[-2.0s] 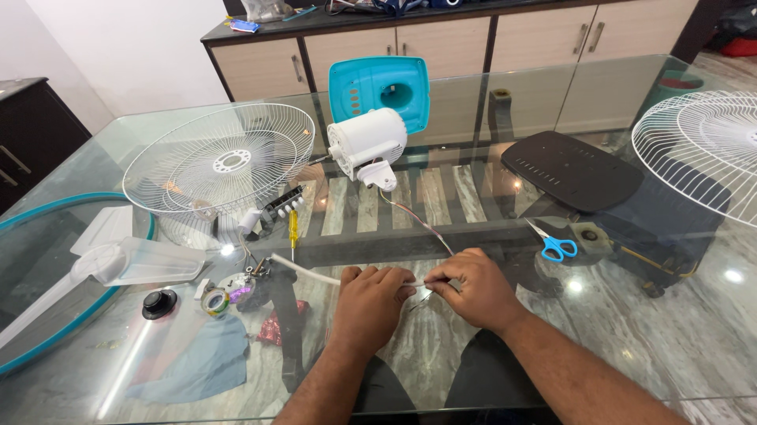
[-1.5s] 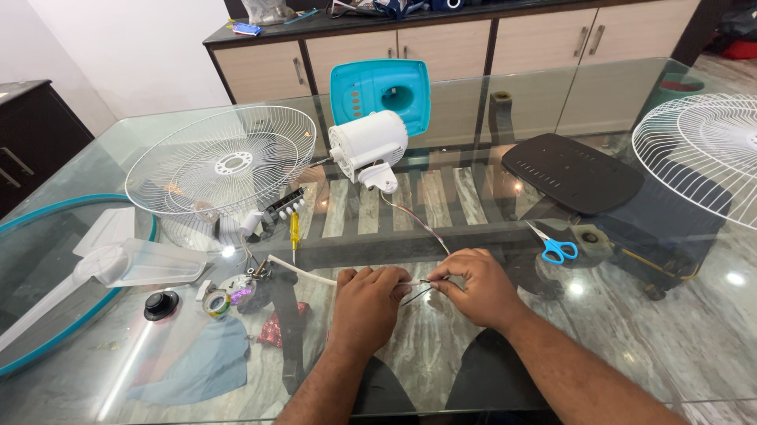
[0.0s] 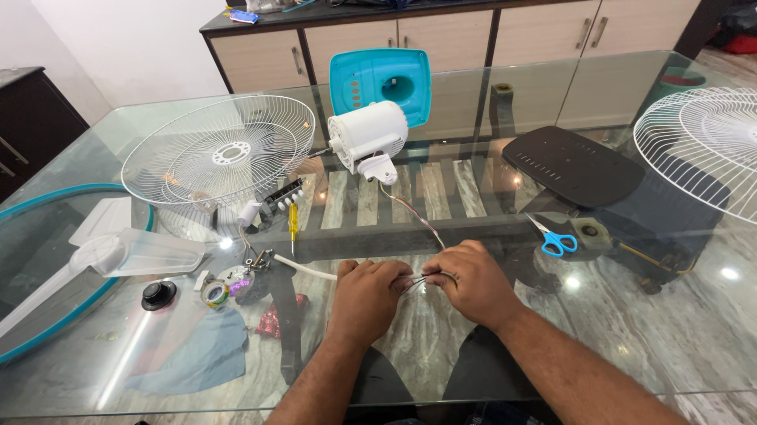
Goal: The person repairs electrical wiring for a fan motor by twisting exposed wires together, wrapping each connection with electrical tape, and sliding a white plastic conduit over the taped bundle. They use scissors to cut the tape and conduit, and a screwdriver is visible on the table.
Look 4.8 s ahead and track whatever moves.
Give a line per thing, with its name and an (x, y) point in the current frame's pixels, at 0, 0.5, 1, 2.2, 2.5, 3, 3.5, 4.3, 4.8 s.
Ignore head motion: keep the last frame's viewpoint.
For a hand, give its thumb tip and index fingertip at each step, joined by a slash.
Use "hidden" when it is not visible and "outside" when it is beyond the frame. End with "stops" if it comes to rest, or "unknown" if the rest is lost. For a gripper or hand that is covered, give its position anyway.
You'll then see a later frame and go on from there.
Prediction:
bundle of motor wires: (435, 234) (435, 233) (436, 230) (446, 217) (445, 217) (443, 217) stops
left hand: (411, 281)/(406, 276) (408, 275)/(407, 278) (403, 270)/(404, 273) stops
right hand: (425, 282)/(426, 271) (417, 292)/(416, 289) (423, 286)/(431, 278) (430, 273)/(424, 267) (432, 268)/(423, 264) (430, 266)/(424, 264) (427, 265)/(424, 265) (422, 272)/(421, 266) (425, 275)/(418, 266)

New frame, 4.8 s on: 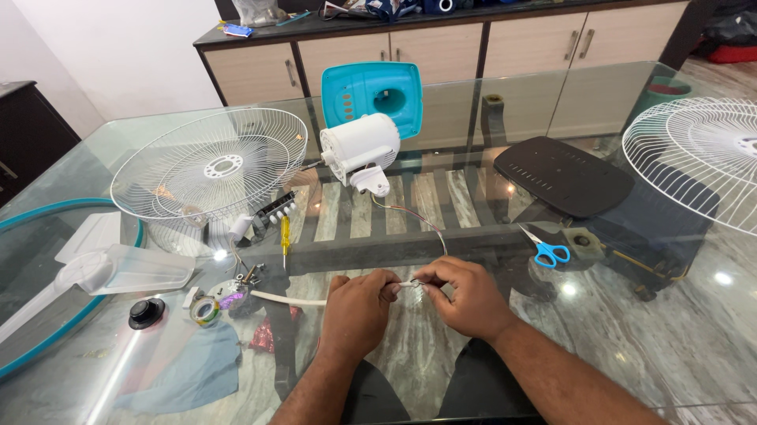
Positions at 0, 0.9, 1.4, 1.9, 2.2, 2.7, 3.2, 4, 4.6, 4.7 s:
white plastic conduit: (324, 303) (329, 296) (328, 288) (328, 289) (327, 289) (329, 289) (330, 290) (330, 298) stops
bundle of motor wires: (439, 234) (441, 234) (441, 233) (436, 236) (436, 236) (438, 234) (437, 235) (436, 234) (422, 234) (420, 236)

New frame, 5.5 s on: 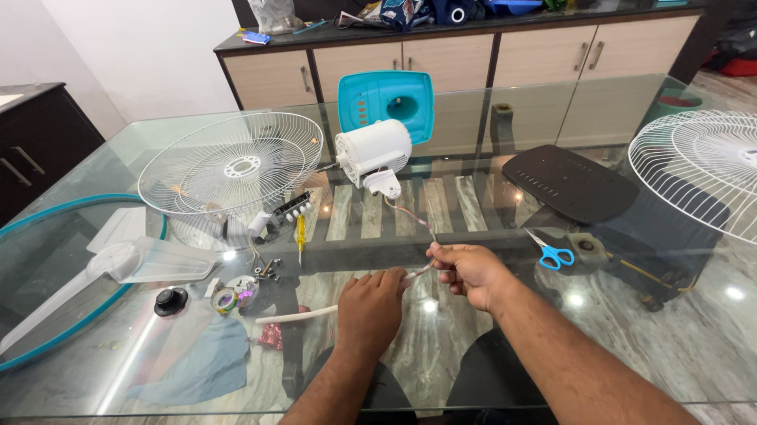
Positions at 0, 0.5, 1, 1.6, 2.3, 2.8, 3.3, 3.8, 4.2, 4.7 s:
white plastic conduit: (334, 309) (331, 308) (332, 295) (381, 290) (433, 320) (457, 325) (470, 332) (415, 280) (458, 342) (443, 351)
bundle of motor wires: (429, 231) (425, 235) (415, 236) (401, 236) (352, 224) (354, 230) (369, 235) (371, 236) (376, 232) (382, 230)
left hand: (404, 282)/(401, 277) (400, 276)/(397, 272) (405, 279)/(404, 273) (403, 277)/(403, 278) (363, 234)/(371, 238) (364, 243)/(375, 251) (379, 247)/(390, 254) (383, 252)/(394, 262) (384, 250)/(395, 260) (382, 249)/(391, 254)
right hand: (435, 247)/(431, 257) (423, 257)/(423, 263) (424, 244)/(420, 259) (410, 251)/(415, 263) (409, 293)/(395, 305) (417, 280)/(409, 297) (412, 276)/(403, 288) (411, 284)/(413, 287) (402, 271)/(402, 289) (404, 278)/(394, 289)

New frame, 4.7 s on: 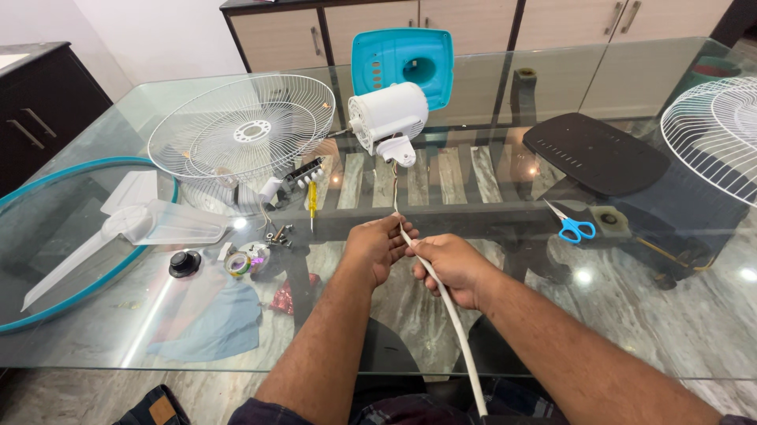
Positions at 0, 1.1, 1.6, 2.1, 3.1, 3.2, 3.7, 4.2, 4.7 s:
white plastic conduit: (454, 316) (412, 309) (415, 311) (410, 293) (433, 202) (452, 191) (459, 238) (441, 295) (421, 293)
bundle of motor wires: (395, 196) (400, 193) (395, 197) (399, 190) (416, 157) (418, 155) (428, 183) (390, 193) (395, 194)
left hand: (395, 215)/(403, 220) (400, 212)/(407, 221) (398, 214)/(405, 224) (397, 214)/(410, 226) (383, 219)/(399, 220) (398, 227)/(411, 229) (426, 292)/(434, 261) (381, 197)/(393, 210) (390, 203)/(397, 209)
right hand: (417, 244)/(407, 255) (409, 239)/(394, 252) (407, 242)/(395, 258) (413, 221)/(401, 233) (420, 233)/(414, 237) (433, 225)/(426, 229) (470, 208)/(447, 214) (409, 247)/(398, 258) (407, 240)/(397, 250)

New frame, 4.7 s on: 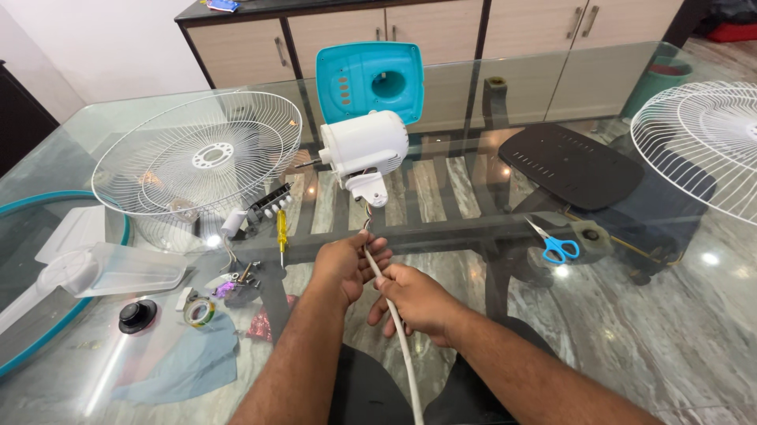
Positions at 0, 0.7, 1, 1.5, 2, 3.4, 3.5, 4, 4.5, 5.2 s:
white plastic conduit: (401, 334) (380, 326) (380, 324) (377, 306) (372, 301) (383, 284) (383, 285) (382, 274) (394, 282) (410, 280)
bundle of motor wires: (367, 222) (363, 221) (365, 217) (368, 208) (359, 210) (364, 203) (365, 204) (360, 201) (362, 203) (430, 375)
left hand: (363, 233)/(371, 237) (357, 235)/(371, 243) (357, 230)/(373, 240) (363, 220)/(380, 229) (357, 216)/(370, 226) (366, 210)/(374, 219) (365, 210)/(371, 218) (358, 205)/(367, 210) (354, 210)/(365, 213) (369, 255)/(370, 243)
right hand: (382, 277)/(372, 287) (369, 260)/(358, 279) (370, 254)/(358, 273) (375, 239)/(359, 254) (366, 240)/(356, 253) (371, 217)/(360, 230) (369, 215)/(359, 228) (370, 215)/(357, 230) (375, 210)/(361, 223) (401, 252)/(389, 256)

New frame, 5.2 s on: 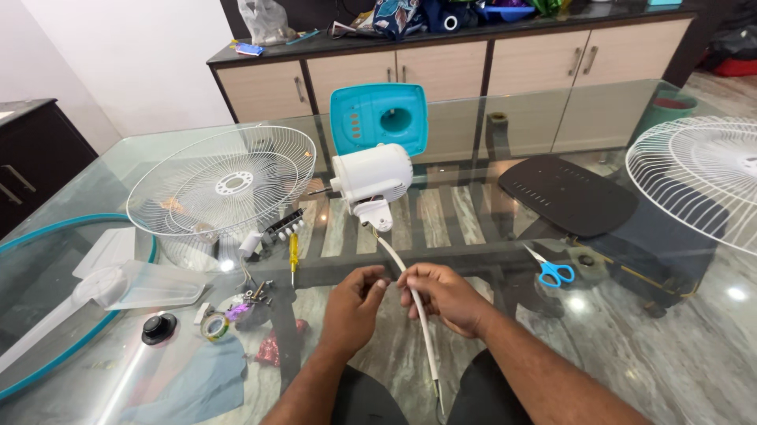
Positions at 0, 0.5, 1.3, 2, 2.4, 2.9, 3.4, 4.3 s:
white plastic conduit: (420, 307) (440, 263) (431, 271) (374, 292) (366, 283) (367, 279) (409, 263) (401, 270)
bundle of motor wires: (439, 401) (413, 335) (407, 343) (367, 372) (347, 371) (347, 356) (367, 316) (446, 265)
left hand: (382, 283)/(382, 271) (400, 321)/(389, 301) (408, 349)/(402, 346) (359, 397)/(351, 400) (333, 408)/(317, 412) (338, 384)/(327, 387) (350, 322)/(342, 327) (437, 309)/(426, 274)
right hand: (411, 280)/(400, 284) (443, 275)/(436, 268) (424, 284)/(427, 272) (365, 291)/(363, 305) (357, 284)/(355, 294) (364, 269)/(362, 280) (399, 268)/(411, 266) (437, 284)/(431, 289)

